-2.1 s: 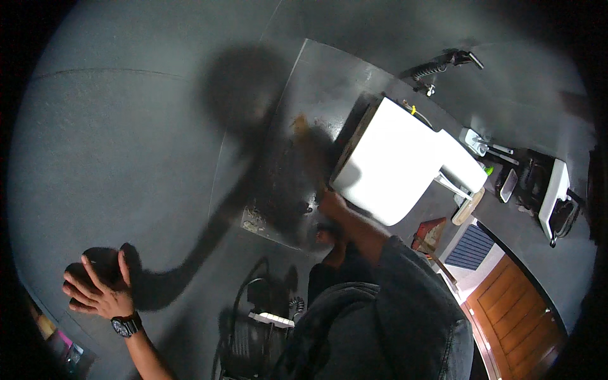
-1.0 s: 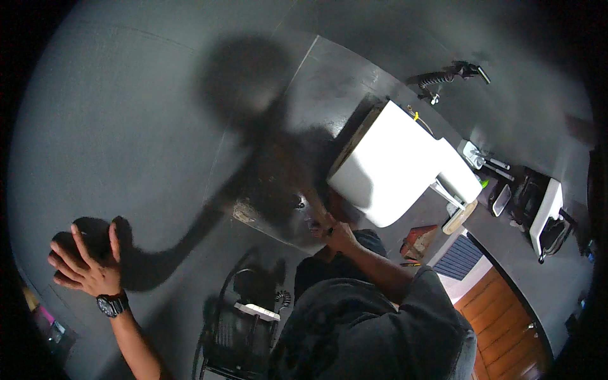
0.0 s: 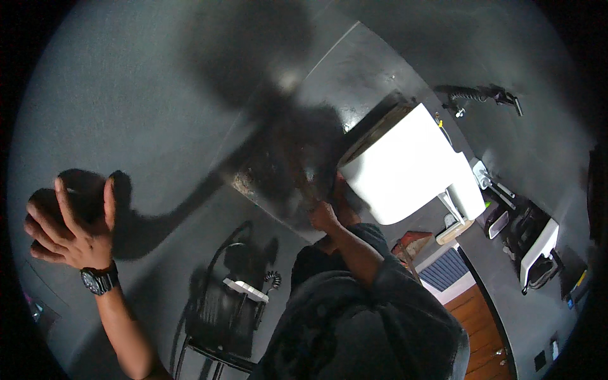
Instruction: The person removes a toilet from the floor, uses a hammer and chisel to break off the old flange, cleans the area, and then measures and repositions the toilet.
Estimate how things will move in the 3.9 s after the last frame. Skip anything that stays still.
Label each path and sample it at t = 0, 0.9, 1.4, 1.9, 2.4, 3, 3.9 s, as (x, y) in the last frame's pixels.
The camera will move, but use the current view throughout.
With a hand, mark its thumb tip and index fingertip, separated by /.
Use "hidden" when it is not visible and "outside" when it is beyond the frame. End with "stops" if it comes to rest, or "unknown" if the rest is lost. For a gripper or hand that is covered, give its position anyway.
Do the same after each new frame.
straw hand broom: (298, 171) (284, 176) (349, 119) (294, 208) (292, 199) (288, 202) (281, 198)
right hand: (305, 211)/(310, 210) (300, 212)/(298, 205) (344, 160)/(349, 152) (322, 242)/(317, 227) (316, 231)/(318, 212) (312, 238)/(306, 224) (296, 238)/(298, 227)

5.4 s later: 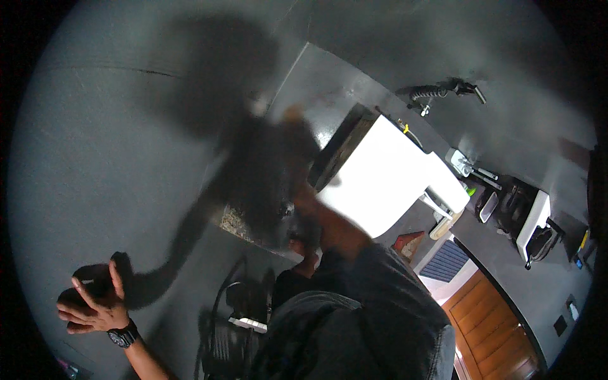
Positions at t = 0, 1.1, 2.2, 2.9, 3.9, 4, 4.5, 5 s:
straw hand broom: (297, 157) (269, 216) (281, 190) (379, 188) (457, 265) (453, 259) (452, 234) (459, 231)
left hand: (111, 263)/(69, 275) (115, 269)/(69, 291) (101, 261)/(64, 274) (156, 201)/(126, 190) (359, 248)/(345, 237) (365, 254)/(351, 241) (344, 262)/(325, 253) (366, 271)/(350, 261)
right hand: (290, 196)/(292, 188) (295, 240)/(291, 229) (288, 237)/(288, 222) (395, 282)/(405, 255) (465, 292)/(465, 290) (465, 282)/(464, 281) (474, 255)/(473, 253) (467, 253)/(472, 249)

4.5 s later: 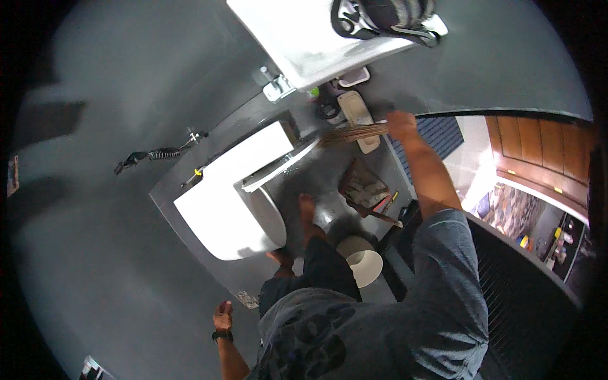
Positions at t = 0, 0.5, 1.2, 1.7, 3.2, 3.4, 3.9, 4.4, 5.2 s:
straw hand broom: (361, 132) (368, 117) stops
right hand: (391, 126)/(392, 123) (384, 134)/(387, 120) (421, 212)/(431, 177) (333, 261)/(324, 230) (324, 158)/(327, 152) (374, 160)/(373, 158) (354, 191)/(351, 185) (354, 235)/(351, 225) (375, 251)/(377, 243)

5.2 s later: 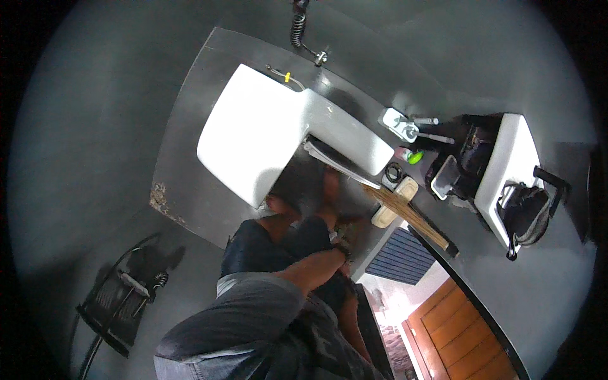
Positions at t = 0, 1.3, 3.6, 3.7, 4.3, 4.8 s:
left hand: (359, 276)/(356, 264) (361, 252)/(359, 243) (207, 146)/(208, 152) (207, 145)/(208, 151) (206, 139)/(206, 144) (205, 137)/(206, 141)
right hand: (330, 300)/(333, 294) (386, 303)/(383, 303) (249, 64)/(258, 65) (250, 63)/(258, 65) (252, 58)/(260, 59) (252, 55)/(260, 56)

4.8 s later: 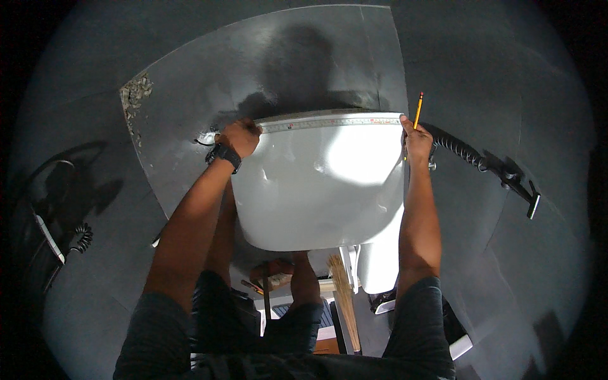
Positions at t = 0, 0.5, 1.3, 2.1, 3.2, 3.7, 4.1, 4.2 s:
green tape measure: (254, 128) (256, 126) (259, 120) (257, 117) (473, 333) (454, 316) hidden hidden
yellow pencil: (418, 112) (420, 110) (422, 105) (432, 97) (482, 330) (461, 315) hidden hidden
left hand: (259, 127)/(252, 128) (263, 125)/(256, 126) (265, 119)/(257, 120) (269, 118)/(261, 112) (449, 332)/(454, 311) (254, 239)/(264, 231) (302, 231)/(291, 220) (296, 228)/(285, 219)
right hand: (402, 116)/(402, 122) (403, 115)/(403, 121) (405, 109)/(407, 116) (415, 104)/(411, 110) (467, 333)/(475, 330) (454, 320)/(455, 316) (480, 321)/(483, 314) (464, 301)/(466, 294)

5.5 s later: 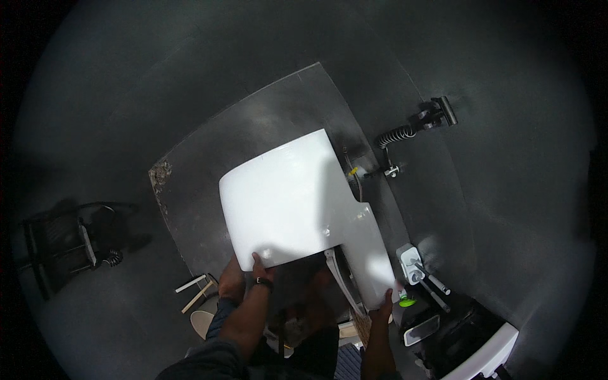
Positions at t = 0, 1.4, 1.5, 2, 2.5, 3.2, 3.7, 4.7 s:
white ceramic toilet: (304, 209) (263, 138) (258, 132) (267, 140) (268, 141) (256, 142) (255, 147) (276, 140)
left hand: (251, 252)/(260, 250) (233, 161)/(239, 164) (231, 152)/(238, 154) (227, 127)/(233, 133) (230, 115)/(235, 122) (207, 118)/(212, 120) (210, 115)/(216, 118) (172, 167)/(180, 167)
right hand: (392, 289)/(382, 283) (411, 173)/(413, 189) (402, 145)/(410, 159) (375, 71)/(395, 92) (353, 35)/(378, 58) outside/(323, 15) outside/(330, 8) unknown

